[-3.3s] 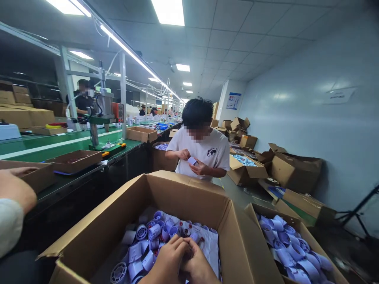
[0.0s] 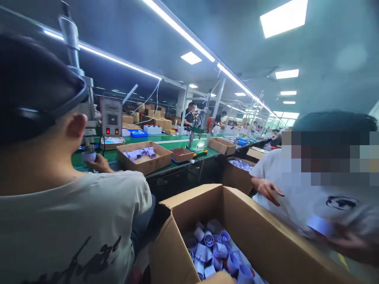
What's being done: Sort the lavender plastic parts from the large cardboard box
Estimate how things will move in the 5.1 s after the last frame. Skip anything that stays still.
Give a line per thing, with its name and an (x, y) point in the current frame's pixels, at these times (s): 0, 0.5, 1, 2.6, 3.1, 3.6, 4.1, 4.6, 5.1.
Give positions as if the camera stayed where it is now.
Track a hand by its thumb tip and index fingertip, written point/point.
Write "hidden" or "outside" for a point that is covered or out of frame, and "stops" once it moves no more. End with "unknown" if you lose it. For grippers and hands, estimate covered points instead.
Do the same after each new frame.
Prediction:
lavender plastic cup part: hidden hidden hidden hidden (249, 253) (248, 257) (252, 263) outside outside
small red component with wire: hidden hidden (273, 266) (292, 282) outside outside outside hidden hidden

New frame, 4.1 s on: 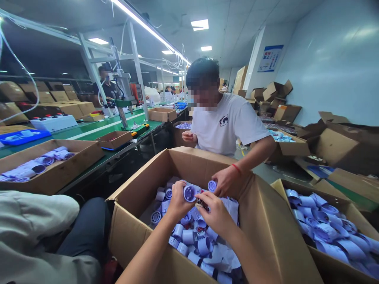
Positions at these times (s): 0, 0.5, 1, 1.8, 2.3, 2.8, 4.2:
lavender plastic cup part: (189, 193) (196, 201) (195, 202) (194, 199) (194, 198) (196, 197) (197, 196)
left hand: (194, 199)/(188, 190) (196, 204)/(197, 194) (199, 206)/(197, 194) unknown

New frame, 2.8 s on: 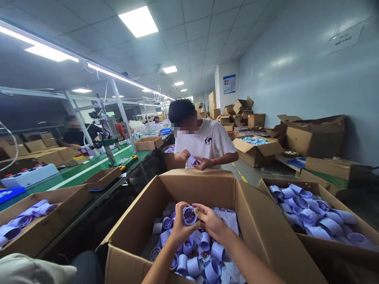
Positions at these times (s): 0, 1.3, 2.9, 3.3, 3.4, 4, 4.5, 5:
lavender plastic cup part: hidden hidden hidden hidden hidden (199, 212) (195, 219) (190, 221)
right hand: (193, 210)/(191, 207) (188, 222)/(189, 209) unknown

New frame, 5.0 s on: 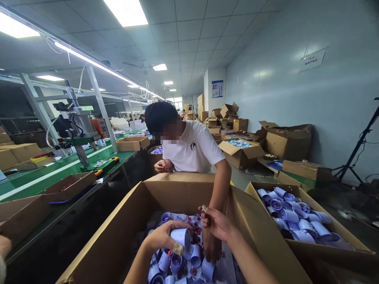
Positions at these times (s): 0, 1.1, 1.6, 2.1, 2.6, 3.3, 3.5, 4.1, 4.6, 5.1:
lavender plastic cup part: (181, 239) (173, 212) (180, 219) (180, 219) (184, 222) (188, 227) (189, 227) (189, 230) (186, 231) (188, 222)
small red component with wire: (201, 211) (189, 225) (187, 223) (188, 221) (189, 220) hidden hidden hidden (187, 232) hidden
left hand: (183, 256)/(192, 232) (173, 223)/(175, 203) (182, 228)/(184, 210) (179, 229)/(184, 209) (183, 232)/(189, 213) (189, 233)/(192, 218) (189, 236)/(192, 220) (185, 244)/(193, 226) (186, 250)/(186, 212) (190, 224)/(189, 212)
right hand: (203, 209)/(199, 210) (194, 229)/(192, 226) (190, 225)/(189, 225) (192, 219)/(192, 217) (187, 223)/(187, 220) (190, 228)/(185, 225) (192, 228)/(191, 222) (190, 232)/(189, 217) (185, 247)/(184, 224) (193, 228)/(188, 213)

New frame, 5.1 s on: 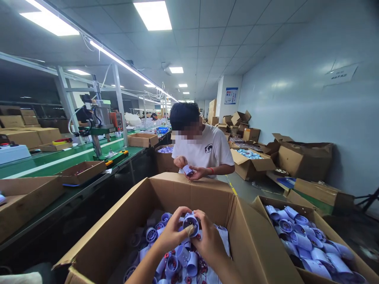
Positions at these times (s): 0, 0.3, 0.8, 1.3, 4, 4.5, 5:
right hand: (195, 233)/(191, 216) (199, 233)/(190, 216) (192, 231)/(185, 219) (189, 236)/(185, 220) unknown

